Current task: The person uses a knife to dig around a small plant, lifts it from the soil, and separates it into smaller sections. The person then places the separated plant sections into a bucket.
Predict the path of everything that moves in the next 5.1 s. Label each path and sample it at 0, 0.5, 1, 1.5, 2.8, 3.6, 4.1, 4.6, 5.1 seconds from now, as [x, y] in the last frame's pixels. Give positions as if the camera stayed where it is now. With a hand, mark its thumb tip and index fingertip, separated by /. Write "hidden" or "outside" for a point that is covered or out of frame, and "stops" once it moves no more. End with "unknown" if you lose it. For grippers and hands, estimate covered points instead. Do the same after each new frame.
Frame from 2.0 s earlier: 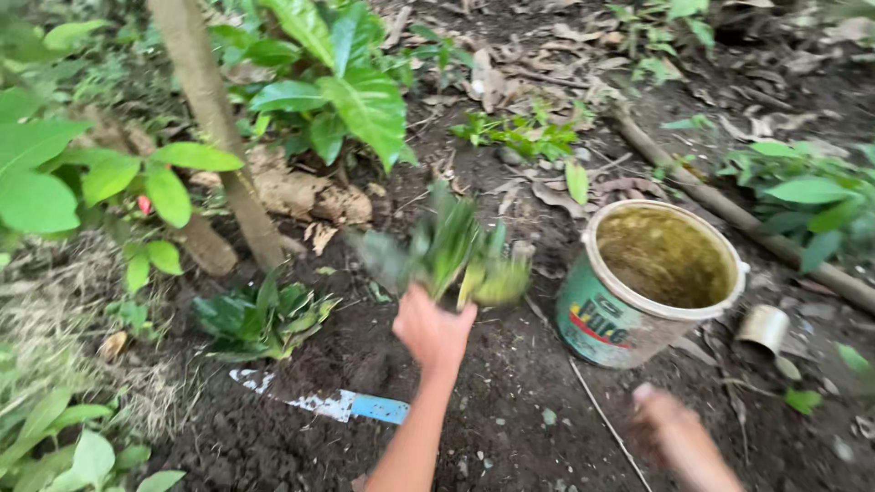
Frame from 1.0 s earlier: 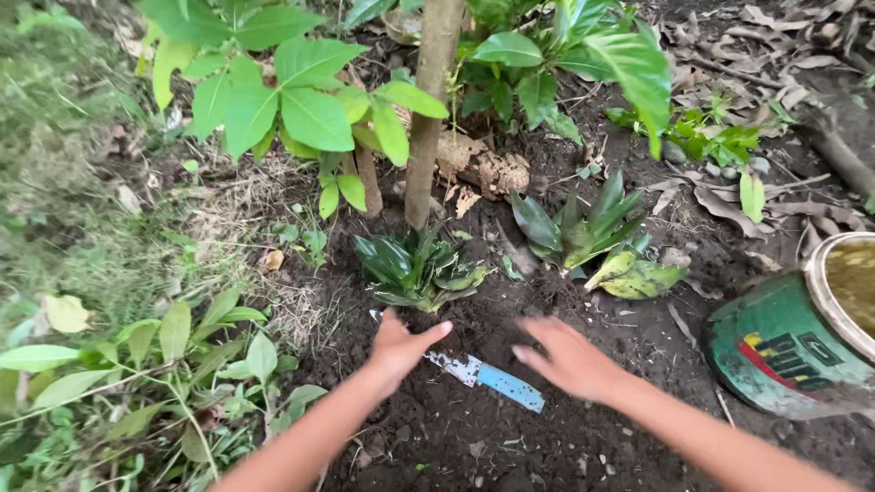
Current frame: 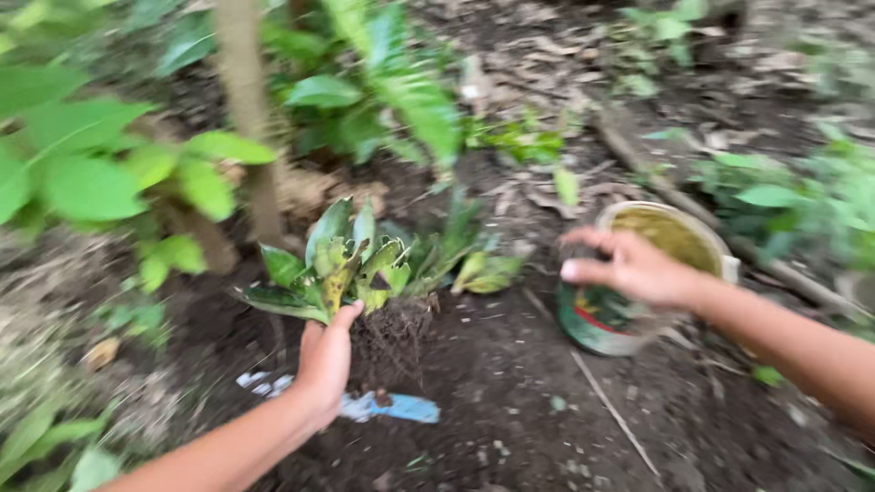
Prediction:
large snake plant clump with root ball: [349, 287] [473, 254] [509, 252] [584, 193] [629, 179] [624, 178] [631, 177] [614, 180] [634, 177]
dark clod of soil: [582, 257] [674, 234] [671, 237] hidden hidden hidden hidden hidden hidden
left hand: [353, 305]/[346, 300] [472, 280]/[454, 276] [512, 289]/[508, 286] [568, 224]/[547, 212] [599, 204]/[610, 207] [599, 203]/[603, 210] [596, 205]/[603, 213] [594, 207]/[596, 211] [610, 210]/[609, 206]
right hand: [572, 271]/[562, 246] [657, 245]/[666, 228] [650, 240]/[663, 219] [621, 222]/[621, 208] [657, 208]/[659, 203] [685, 199]/[684, 195] [677, 208]/[690, 184] [705, 206]/[703, 202] [658, 221]/[654, 214]

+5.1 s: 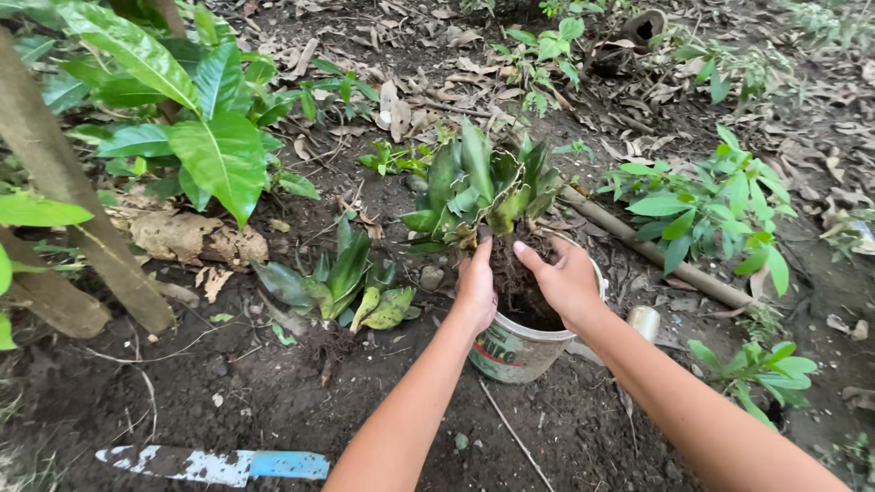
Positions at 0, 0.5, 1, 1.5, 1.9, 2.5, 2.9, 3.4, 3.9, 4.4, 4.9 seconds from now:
large snake plant clump with root ball: [489, 208] [489, 213] [508, 199] [518, 195] [524, 189] [528, 195] [529, 190] [524, 189] [530, 189] [542, 194] [546, 193]
left hand: [484, 238]/[491, 233] [493, 245]/[485, 231] [493, 236]/[455, 218] [526, 243]/[478, 209] [549, 256]/[516, 218] [529, 257]/[522, 241] [531, 247]/[513, 238] [529, 234]/[525, 231] [527, 237]/[523, 233] [549, 244]/[534, 223] [550, 240]/[530, 220]
right hand: [517, 248]/[520, 239] [509, 260]/[537, 245] [542, 239]/[536, 236] [537, 238]/[531, 229] [560, 227]/[531, 230] [571, 237]/[539, 235] [588, 231]/[545, 227] [573, 233]/[542, 233] [555, 245]/[552, 241] [560, 245]/[556, 235] [576, 243]/[602, 232]

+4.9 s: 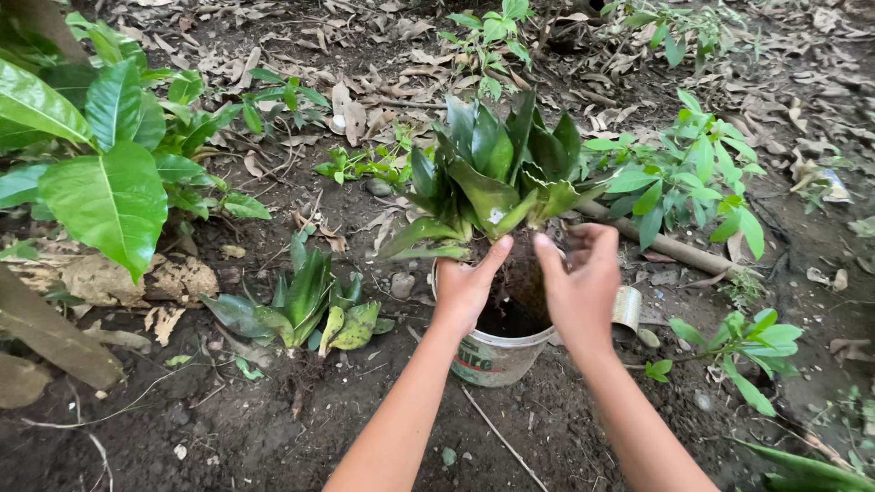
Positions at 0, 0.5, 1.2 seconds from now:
right hand: [535, 242]/[563, 227] [505, 279]/[531, 242] [500, 270]/[518, 245]

